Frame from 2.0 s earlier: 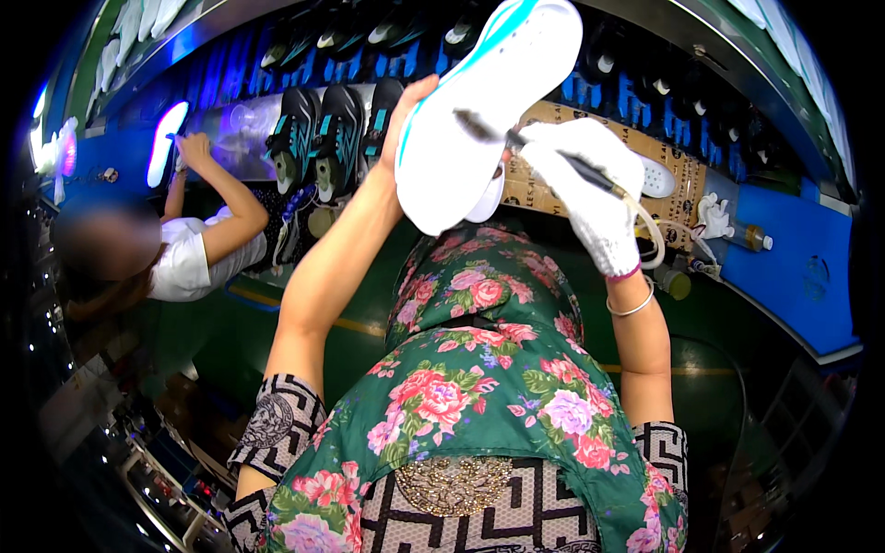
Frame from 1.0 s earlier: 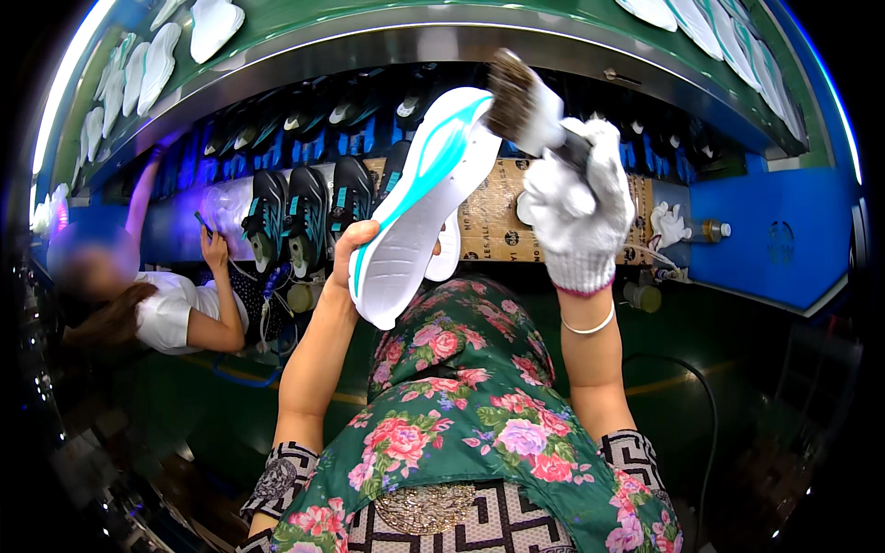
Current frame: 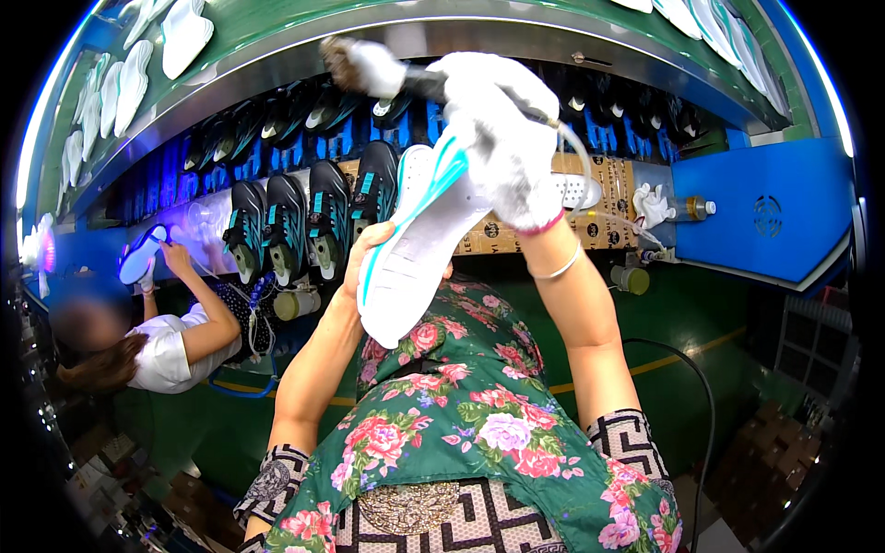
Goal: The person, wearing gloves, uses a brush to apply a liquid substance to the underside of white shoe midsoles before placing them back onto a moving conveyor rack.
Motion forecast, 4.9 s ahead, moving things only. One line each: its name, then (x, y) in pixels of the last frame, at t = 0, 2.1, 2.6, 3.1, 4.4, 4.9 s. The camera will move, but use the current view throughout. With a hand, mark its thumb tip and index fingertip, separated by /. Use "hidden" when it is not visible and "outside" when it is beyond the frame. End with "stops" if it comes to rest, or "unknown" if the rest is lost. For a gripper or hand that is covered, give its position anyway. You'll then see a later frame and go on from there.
glue brush with feed tube: (419, 83) (523, 200) (521, 203) (525, 170) (378, 201) (377, 210)
white midsole with teal stripe: (422, 235) outside stops
white midsole with teal stripe: (187, 39) (187, 39) (134, 56) (164, 243) (390, 244) (364, 234)
left hand: (386, 219)/(444, 224) outside (210, 64)/(200, 59) (112, 309)/(102, 289) (341, 228)/(416, 200) (312, 218)/(392, 188)
right hand: (457, 90)/(448, 67) (544, 199)/(533, 193) (546, 198)/(532, 195) (550, 168)/(537, 157) (398, 228)/(380, 216) (389, 236)/(374, 218)

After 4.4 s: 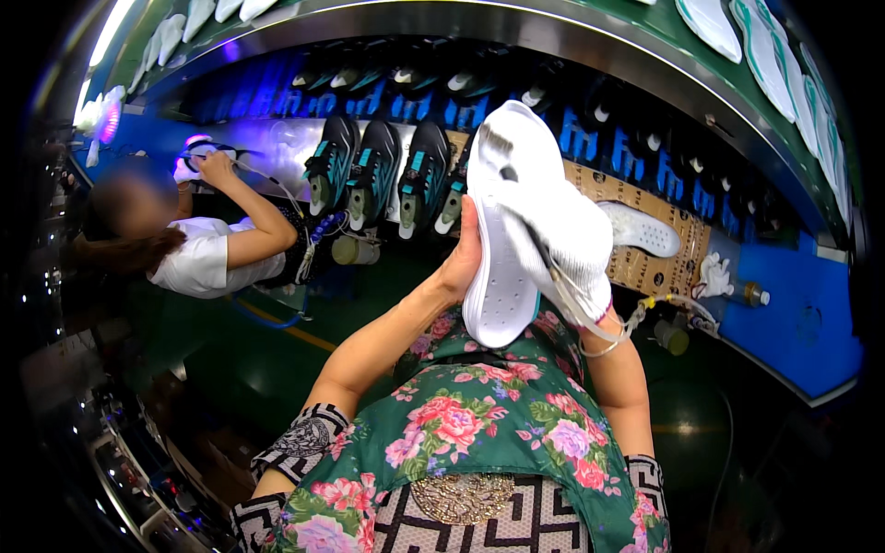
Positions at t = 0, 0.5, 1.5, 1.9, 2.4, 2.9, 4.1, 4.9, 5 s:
glue brush with feed tube: (512, 180) (511, 189) (448, 253) (479, 226) (456, 254) (455, 265) (549, 181) (522, 210) (523, 208)
white midsole with teal stripe: (505, 225) (487, 207) (425, 153) (429, 144) (477, 149) (509, 186) (499, 160) (497, 182) (492, 172)
left hand: (454, 194)/(526, 192) (422, 174)/(509, 173) (358, 140)/(471, 143) (357, 124)/(474, 129) (419, 92)/(518, 117) (525, 127)/(528, 162) (480, 105)/(522, 119) (422, 191)/(505, 166) (425, 192)/(514, 156)
right hand: (520, 213)/(512, 195) (512, 218)/(508, 195) (459, 276)/(447, 262) (474, 264)/(463, 249) (462, 287)/(450, 274) (467, 289)/(452, 271) (565, 194)/(561, 178) (532, 227)/(536, 210) (529, 228)/(534, 209)

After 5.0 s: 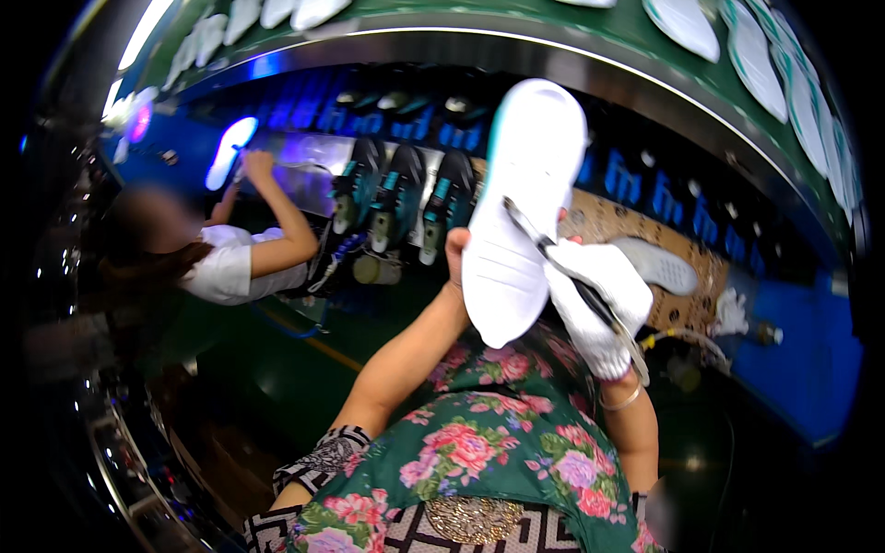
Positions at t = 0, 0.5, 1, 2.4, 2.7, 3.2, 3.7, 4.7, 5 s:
glue brush with feed tube: (550, 252) (568, 188) (527, 216) (530, 268) (510, 290) (516, 276) (510, 294) (619, 241) (617, 256)
white midsole with teal stripe: (523, 210) (554, 229) (543, 194) (569, 217) (575, 227) (570, 223) (534, 194) outside outside
left hand: (457, 227)/(545, 194) (496, 233)/(552, 213) (481, 206)/(557, 194) (465, 150)/(565, 165) (476, 140)/(585, 192) (500, 129)/(589, 186) (487, 146)/(562, 173) outside (453, 5)/outside
right hand: (555, 271)/(561, 254) (555, 261)/(567, 207) (540, 264)/(558, 222) (516, 307)/(512, 291) (512, 314)/(512, 297) (516, 308)/(515, 289) (528, 291)/(524, 278) (635, 249)/(633, 237) (633, 259)/(631, 248)

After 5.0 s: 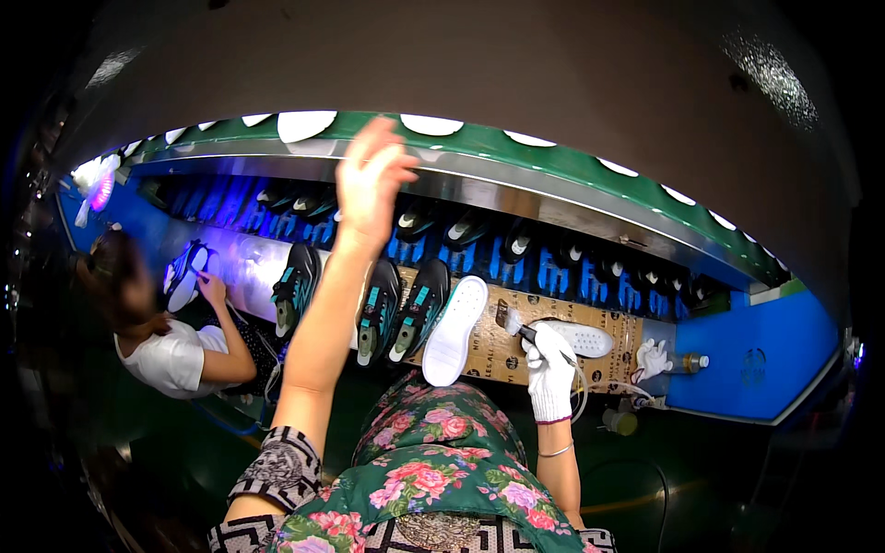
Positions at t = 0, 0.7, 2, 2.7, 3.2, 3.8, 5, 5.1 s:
glue brush with feed tube: (527, 333) (539, 318) (461, 289) (440, 314) (408, 363) (405, 375) (414, 370) (426, 355)
white midsole with teal stripe: (306, 124) (247, 251) (445, 342) (419, 328) (391, 302) (377, 284) (448, 315) (448, 316)
left hand: (387, 143)/(388, 128) (166, 291)/(163, 261) (392, 323)/(461, 310) (363, 308)/(426, 289) (339, 291)/(430, 291) (317, 268)/(408, 263) (475, 272)/(469, 289) (480, 279)/(467, 289)
right hand: (541, 332)/(538, 324) (557, 321)/(551, 308) (459, 319)/(453, 298) (443, 348)/(437, 333) (422, 381)/(408, 369) (419, 393)/(406, 381) (422, 385)/(417, 374) (427, 378)/(422, 366)

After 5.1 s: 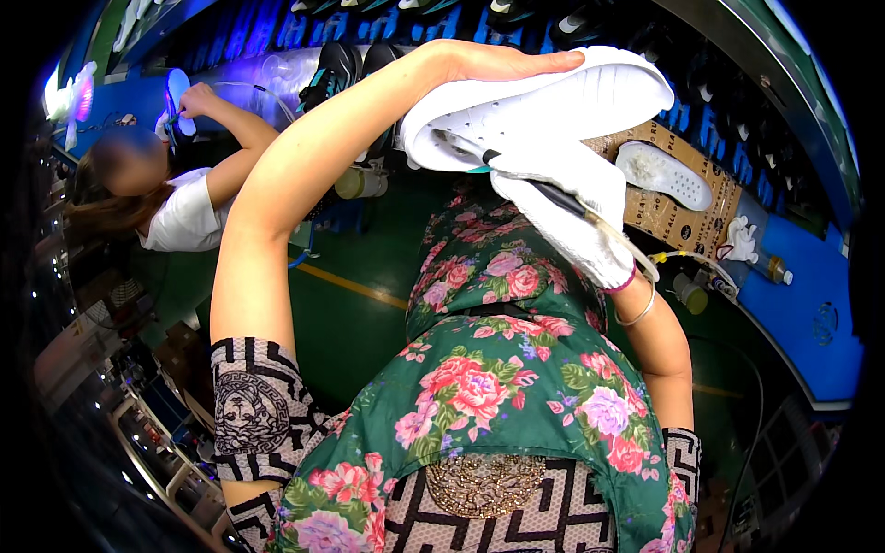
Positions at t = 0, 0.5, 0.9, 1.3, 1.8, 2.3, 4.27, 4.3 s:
glue brush with feed tube: (498, 163) (511, 173) (598, 112) (570, 149) (577, 90) (575, 83) (525, 166) (519, 170)
white midsole with teal stripe: (532, 111) (526, 90) (531, 102) (537, 134) (525, 111) (527, 112) (568, 72) (570, 71)
left hand: (582, 66)/(556, 83) (564, 35)/(567, 71) (526, 84)/(558, 88) (455, 87)/(538, 80) (460, 116)/(545, 95) (480, 122)/(556, 114) (459, 1)/(602, 54) (463, 1)/(601, 55)
right hand: (497, 200)/(491, 181) (534, 190)/(529, 163) (613, 120)/(612, 106) (582, 167)/(586, 151) (582, 134)/(590, 106) (559, 186)/(576, 107) (531, 201)/(527, 180) (526, 208)/(518, 189)

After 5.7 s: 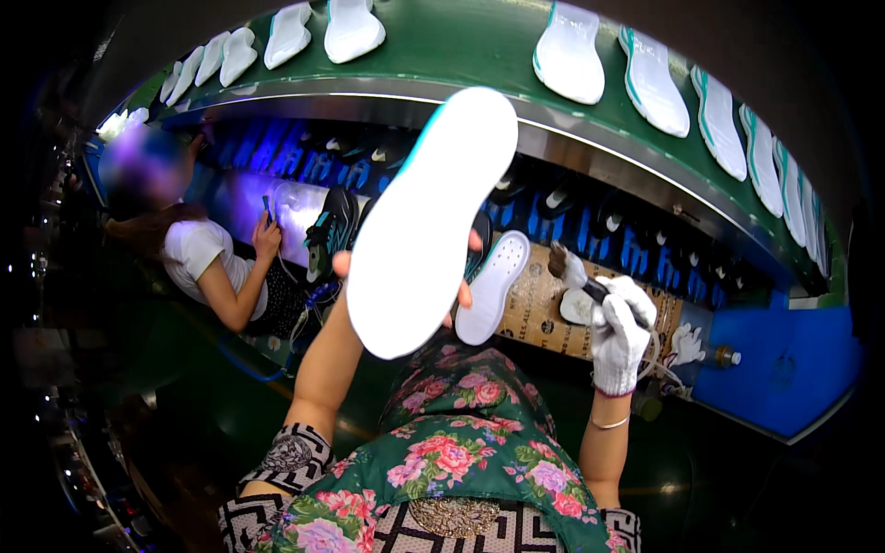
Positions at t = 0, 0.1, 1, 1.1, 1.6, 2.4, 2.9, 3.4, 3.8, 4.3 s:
glue brush with feed tube: (592, 288) (588, 292) (571, 296) (579, 292) (482, 285) (500, 244) (453, 292) (467, 279) (444, 312) (451, 328)
white midsole with teal stripe: (431, 221) (435, 142) (480, 35) (480, 35) (480, 35) (480, 35) hidden hidden hidden hidden
white midsole with teal stripe: (354, 30) (354, 30) (301, 122) (306, 186) (456, 325) (493, 295) (455, 286) (430, 263) (415, 235) (436, 233)
left hand: (335, 248)/(468, 204) (340, 143)/(476, 116) (231, 168)/(214, 164) (206, 209)/(195, 196) (415, 265)/(463, 264) (443, 269)/(502, 264) (404, 260)/(468, 250) (375, 239)/(448, 225) (358, 227)/(456, 230) (390, 199)/(478, 217)
right hand: (603, 297)/(604, 282) (601, 299)/(601, 288) (590, 299)/(586, 288) (600, 296)/(593, 284) (504, 287)/(499, 274) (493, 288)/(492, 271) (470, 311)/(462, 296) (471, 311)/(465, 297) (455, 341)/(440, 326) (459, 350)/(450, 338)

